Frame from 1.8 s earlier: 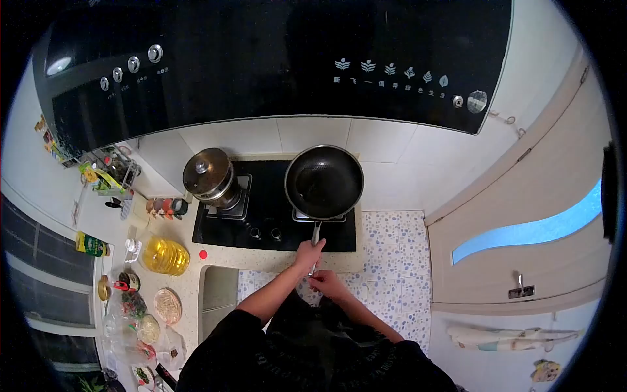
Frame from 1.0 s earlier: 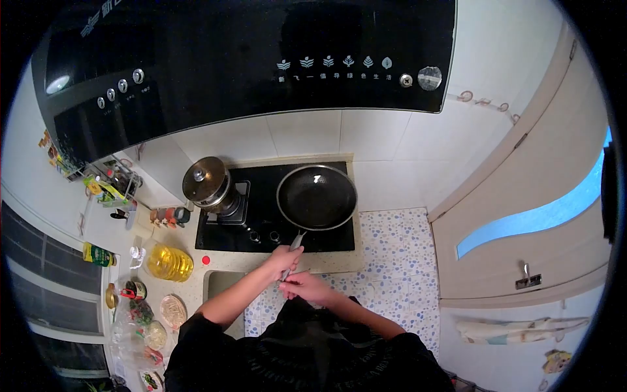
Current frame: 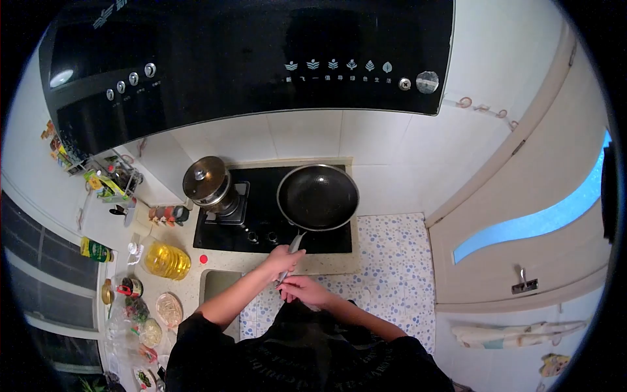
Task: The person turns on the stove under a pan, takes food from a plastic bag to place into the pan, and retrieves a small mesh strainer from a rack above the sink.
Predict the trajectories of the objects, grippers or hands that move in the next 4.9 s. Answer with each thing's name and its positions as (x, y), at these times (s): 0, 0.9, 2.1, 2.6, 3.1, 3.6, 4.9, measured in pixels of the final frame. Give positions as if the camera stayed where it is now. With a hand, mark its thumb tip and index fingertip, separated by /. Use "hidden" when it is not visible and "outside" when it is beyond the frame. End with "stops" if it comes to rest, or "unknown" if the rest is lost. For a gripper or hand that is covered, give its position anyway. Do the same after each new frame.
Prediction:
right hand: (283, 287)/(277, 290) (290, 290)/(283, 291) (291, 293)/(281, 289) (288, 293)/(280, 290) (293, 287)/(288, 287) (290, 282)/(285, 288) (295, 284)/(291, 288)

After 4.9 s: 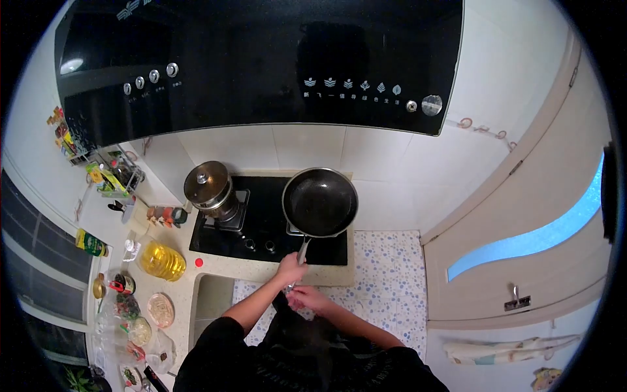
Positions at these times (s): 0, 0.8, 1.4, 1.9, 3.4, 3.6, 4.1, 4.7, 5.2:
black stove knob: (270, 246) (270, 246) (270, 246) (270, 246) (259, 248) (263, 245) (258, 246) (275, 245) (258, 246)
left hand: (306, 265)/(304, 262) (309, 259)/(306, 258) (310, 259)/(306, 258) (313, 254)/(310, 253) (230, 290)/(222, 274) stops
right hand: (291, 293)/(286, 296) (296, 288)/(291, 291) (297, 288)/(293, 291) (303, 291)/(298, 286) (261, 247)/(275, 246) (263, 245)/(280, 245) (259, 245)/(275, 246) (278, 240)/(289, 248) (262, 246)/(276, 244)

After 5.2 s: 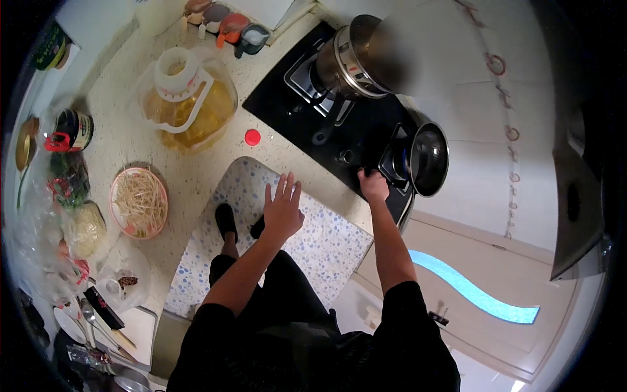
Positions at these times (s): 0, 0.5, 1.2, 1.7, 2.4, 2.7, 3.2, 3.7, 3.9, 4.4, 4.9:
clear plastic bag of brown spices: (123, 277) (123, 277) (123, 277) (123, 277) (121, 282) (121, 284) (122, 287) (118, 290) stops
left hand: (299, 210)/(298, 182) (301, 211)/(302, 182) (233, 278)/(221, 261) (149, 331)/(133, 327) (122, 301)/(104, 288) (123, 304)/(101, 292) (121, 302)/(102, 287) (112, 305)/(97, 292) (113, 310)/(98, 298) stops
right hand: (360, 169)/(371, 176) (362, 171)/(370, 178) (276, 249)/(281, 245) (200, 296)/(194, 291) (128, 285)/(128, 281) (126, 287)/(125, 283) (128, 293)/(124, 288) (125, 295)/(126, 294) (129, 287)/(127, 285) (125, 287)/(128, 283) (126, 291)/(122, 288)

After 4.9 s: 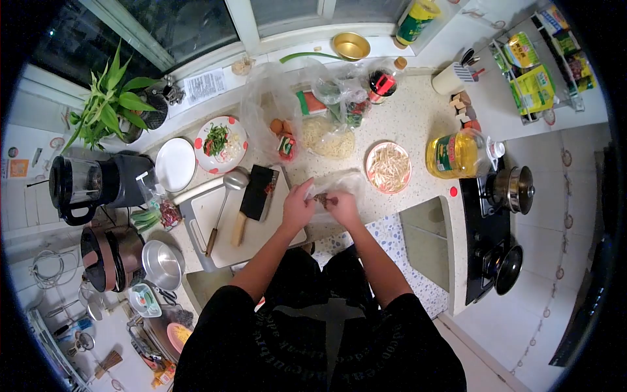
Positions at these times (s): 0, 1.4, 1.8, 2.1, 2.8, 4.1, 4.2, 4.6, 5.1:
clear plastic bag of brown spices: (325, 196) (348, 201) (376, 197) (429, 232) (484, 280) (489, 280) (490, 280) stops
left hand: (310, 199)/(311, 179) (343, 195)/(345, 188) (371, 212)/(373, 204) (420, 244)/(421, 239) (480, 282)/(481, 277) (485, 282)/(486, 278) (486, 282)/(488, 279) (487, 283)/(490, 279) (491, 284)/(494, 279)
right hand: (329, 201)/(328, 197) (380, 203)/(380, 199) (416, 226)/(416, 220) (456, 263)/(457, 259) (515, 285)/(516, 284) (513, 277)/(515, 274) (513, 277)/(515, 274) (512, 284)/(515, 280) (519, 290)/(522, 284)

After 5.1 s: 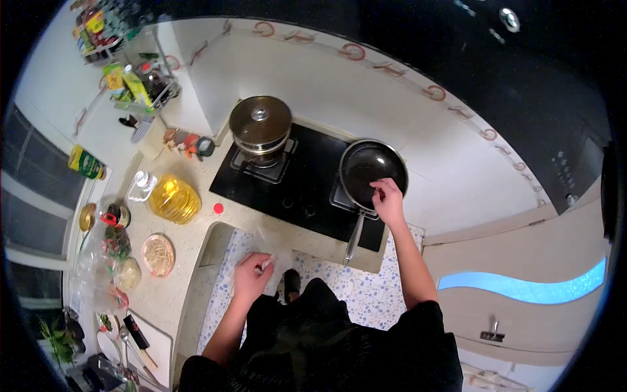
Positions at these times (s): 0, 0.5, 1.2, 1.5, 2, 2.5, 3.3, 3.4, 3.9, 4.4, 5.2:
clear plastic bag of brown spices: (267, 257) (276, 233) (264, 250) (279, 239) (280, 238) (290, 243) (298, 240) (293, 242) (281, 242) (261, 244) (159, 272)
left hand: (272, 265)/(269, 258) (250, 245)/(251, 223) (228, 240)/(259, 233) (244, 236)/(271, 228) (251, 233)/(272, 225) (267, 238)/(282, 230) (303, 249)/(295, 224) (297, 251)/(289, 227) (278, 245)/(275, 225) (264, 253)/(249, 229) (166, 294)/(153, 278)
right hand: (379, 194)/(374, 184) (292, 234)/(292, 219) (290, 232)/(286, 216) (290, 229)/(295, 205) (283, 248)/(276, 243) (281, 255)/(280, 251) (379, 187)/(378, 184) (380, 188)/(380, 185) (389, 184)/(388, 180) (283, 266)/(280, 240) (158, 273)/(150, 263)

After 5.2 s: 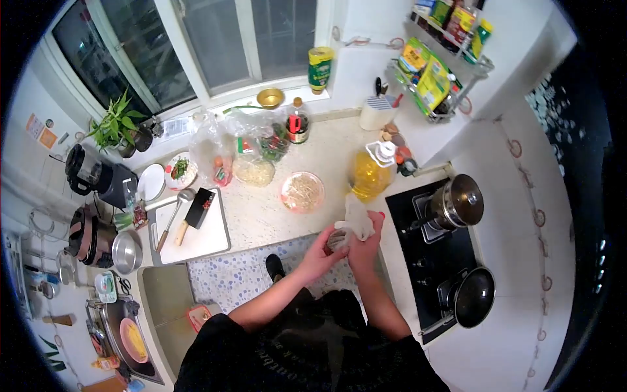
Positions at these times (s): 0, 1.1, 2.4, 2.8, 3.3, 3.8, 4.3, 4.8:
clear plastic bag of brown spices: (351, 225) (276, 170) (294, 94) stops
left hand: (345, 248)/(343, 224) (266, 170)/(272, 157) (228, 176)/(238, 174) (219, 186)/(228, 183) (207, 215)/(213, 211) (175, 238)/(174, 235) (168, 251)/(168, 246) (176, 237)/(181, 233)
right hand: (356, 228)/(362, 216) (282, 175)/(277, 149) (300, 86)/(293, 83) (305, 103)/(306, 103) (273, 212)/(273, 205) (265, 243)/(263, 235) (278, 264)/(276, 257) (251, 270)/(253, 263)

